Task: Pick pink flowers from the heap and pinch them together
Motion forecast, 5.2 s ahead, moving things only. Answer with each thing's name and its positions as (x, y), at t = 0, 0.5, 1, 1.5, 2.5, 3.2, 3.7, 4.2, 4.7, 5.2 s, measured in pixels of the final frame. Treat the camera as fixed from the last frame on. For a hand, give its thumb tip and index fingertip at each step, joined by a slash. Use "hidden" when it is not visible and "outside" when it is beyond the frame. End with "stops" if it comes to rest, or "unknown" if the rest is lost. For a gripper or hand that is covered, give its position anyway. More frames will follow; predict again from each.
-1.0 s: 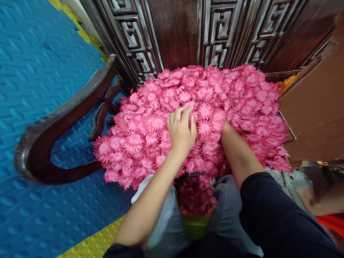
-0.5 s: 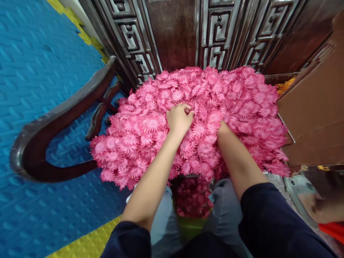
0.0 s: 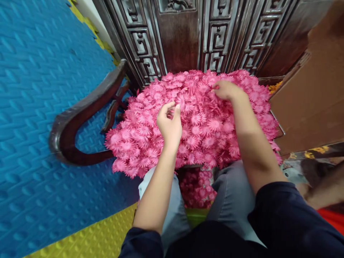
small bunch of pink fabric flowers: (214, 92) (195, 123) (201, 119) (200, 117) (198, 122) (199, 123) (210, 116) (195, 117) (200, 119) (199, 118)
left hand: (178, 105)/(177, 104) (194, 123)/(195, 122) (197, 122)/(194, 115) (200, 124)/(201, 120) (195, 123)/(193, 126) (197, 126)/(196, 122) (198, 125)/(194, 117) (196, 122)/(194, 120) (182, 115)/(180, 120) (192, 120)/(186, 118)
right hand: (213, 87)/(212, 86) (193, 116)/(194, 120) (206, 110)/(203, 117) (201, 122)/(202, 120) (198, 120)/(197, 124) (199, 118)/(201, 118) (216, 111)/(216, 114) (194, 120)/(197, 124) (204, 114)/(205, 120) (203, 116)/(204, 118)

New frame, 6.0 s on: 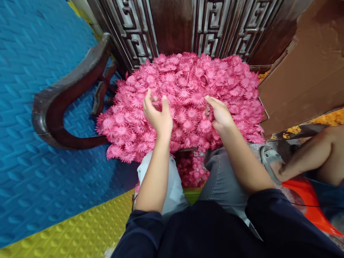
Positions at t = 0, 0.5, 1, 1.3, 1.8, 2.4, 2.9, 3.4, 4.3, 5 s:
small bunch of pink fabric flowers: (199, 100) (195, 106) (203, 101) (197, 104) (201, 103) (199, 106) (192, 105) stops
left hand: (166, 96)/(157, 92) (194, 106)/(193, 108) (171, 99)/(164, 95) (196, 107)/(195, 108) (176, 98)/(174, 98) (195, 110)/(198, 111) (188, 100)/(188, 106) (194, 101)/(189, 112) (162, 96)/(169, 106) (183, 102)/(184, 102)
right hand: (203, 94)/(203, 100) (192, 101)/(196, 107) (206, 92)/(205, 102) (195, 100)/(195, 106) (202, 92)/(198, 103) (204, 89)/(197, 101) (190, 103)/(194, 107) (189, 99)/(195, 110) (191, 98)/(198, 111) (188, 108)/(196, 107)

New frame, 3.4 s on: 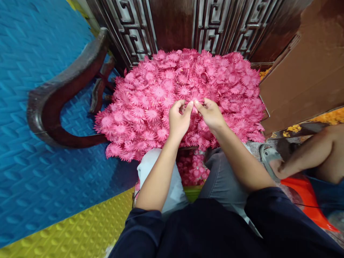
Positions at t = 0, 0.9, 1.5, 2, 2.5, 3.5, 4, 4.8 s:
small bunch of pink fabric flowers: (193, 103) (193, 102) (194, 102) (191, 105) (201, 102) (205, 97) (207, 95) (203, 99)
left hand: (194, 99)/(190, 110) (162, 93)/(169, 104) (184, 99)/(185, 99) (184, 101)/(184, 108) (176, 98)/(171, 95) (155, 89)/(158, 96) (168, 89)/(170, 100) (172, 91)/(174, 100)
right hand: (190, 97)/(195, 108) (192, 96)/(198, 109) (189, 105)/(197, 105) (194, 103)/(198, 106) (199, 96)/(205, 100) unknown

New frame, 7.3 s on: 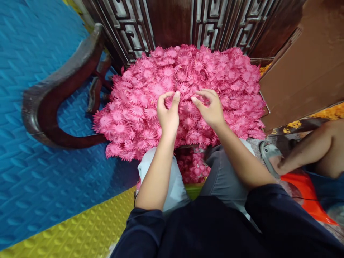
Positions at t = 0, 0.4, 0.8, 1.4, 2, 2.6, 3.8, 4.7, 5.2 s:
small bunch of pink fabric flowers: (183, 96) (182, 107) (185, 105) (194, 98) (198, 95) (183, 98) (196, 97) (181, 96) (190, 104)
left hand: (177, 91)/(175, 95) (175, 89)/(183, 96) (179, 98)/(183, 99) (194, 101)/(191, 97) (183, 97)/(181, 98) (190, 96)/(186, 100) (182, 98)/(181, 97) (181, 97)/(178, 99) (185, 104)/(181, 105)
right hand: (191, 97)/(193, 95) (181, 105)/(187, 106) (211, 85)/(211, 94) (195, 93)/(202, 107) (200, 94)/(205, 97) (199, 92)/(196, 96) (195, 91)/(202, 104) (201, 90)/(206, 101) (199, 92)/(203, 104)

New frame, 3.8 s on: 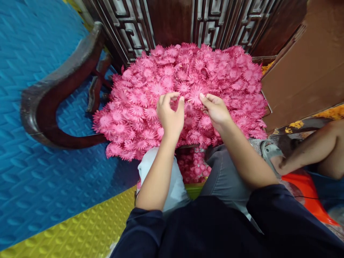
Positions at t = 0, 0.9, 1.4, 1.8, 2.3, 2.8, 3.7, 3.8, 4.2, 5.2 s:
small bunch of pink fabric flowers: (197, 96) (182, 95) (191, 104) (192, 101) (176, 95) (180, 96) (190, 99) stops
left hand: (183, 98)/(182, 97) (181, 96)/(178, 99) (186, 103)/(182, 105) (188, 102)/(185, 104) (172, 94)/(169, 97) (173, 96)/(169, 100) (191, 94)/(187, 103) (193, 95)/(189, 103) (194, 95)/(184, 110) (192, 92)/(180, 111)
right hand: (195, 91)/(203, 103) (202, 90)/(207, 100) (200, 91)/(203, 103) (194, 96)/(201, 104) (198, 94)/(203, 97) (208, 88)/(211, 88) (196, 94)/(194, 100) (193, 97)/(194, 101) (192, 98)/(191, 104) (200, 93)/(200, 95)

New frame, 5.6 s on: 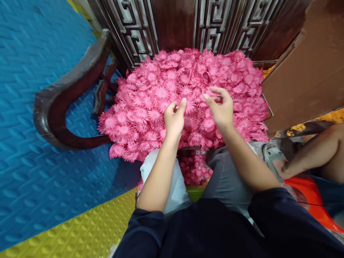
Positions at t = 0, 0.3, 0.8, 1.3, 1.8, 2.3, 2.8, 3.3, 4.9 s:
small bunch of pink fabric flowers: (187, 102) (192, 105) (192, 103) (186, 102) (190, 103) (193, 104) (197, 101) (206, 94) (209, 94)
left hand: (190, 95)/(180, 112) (193, 101)/(186, 110) (194, 96)/(186, 108) (186, 93)/(181, 111) (188, 102)/(188, 108) (190, 103)/(188, 110) (194, 98)/(189, 108) (177, 98)/(173, 94) (181, 94)/(179, 103)
right hand: (202, 95)/(206, 91) (191, 104)/(194, 102) (194, 101)/(199, 104) (215, 89)/(218, 86) (190, 103)/(194, 99) (192, 106)/(195, 100) (200, 99)/(202, 94) (207, 94)/(212, 94) (204, 95)/(209, 98)

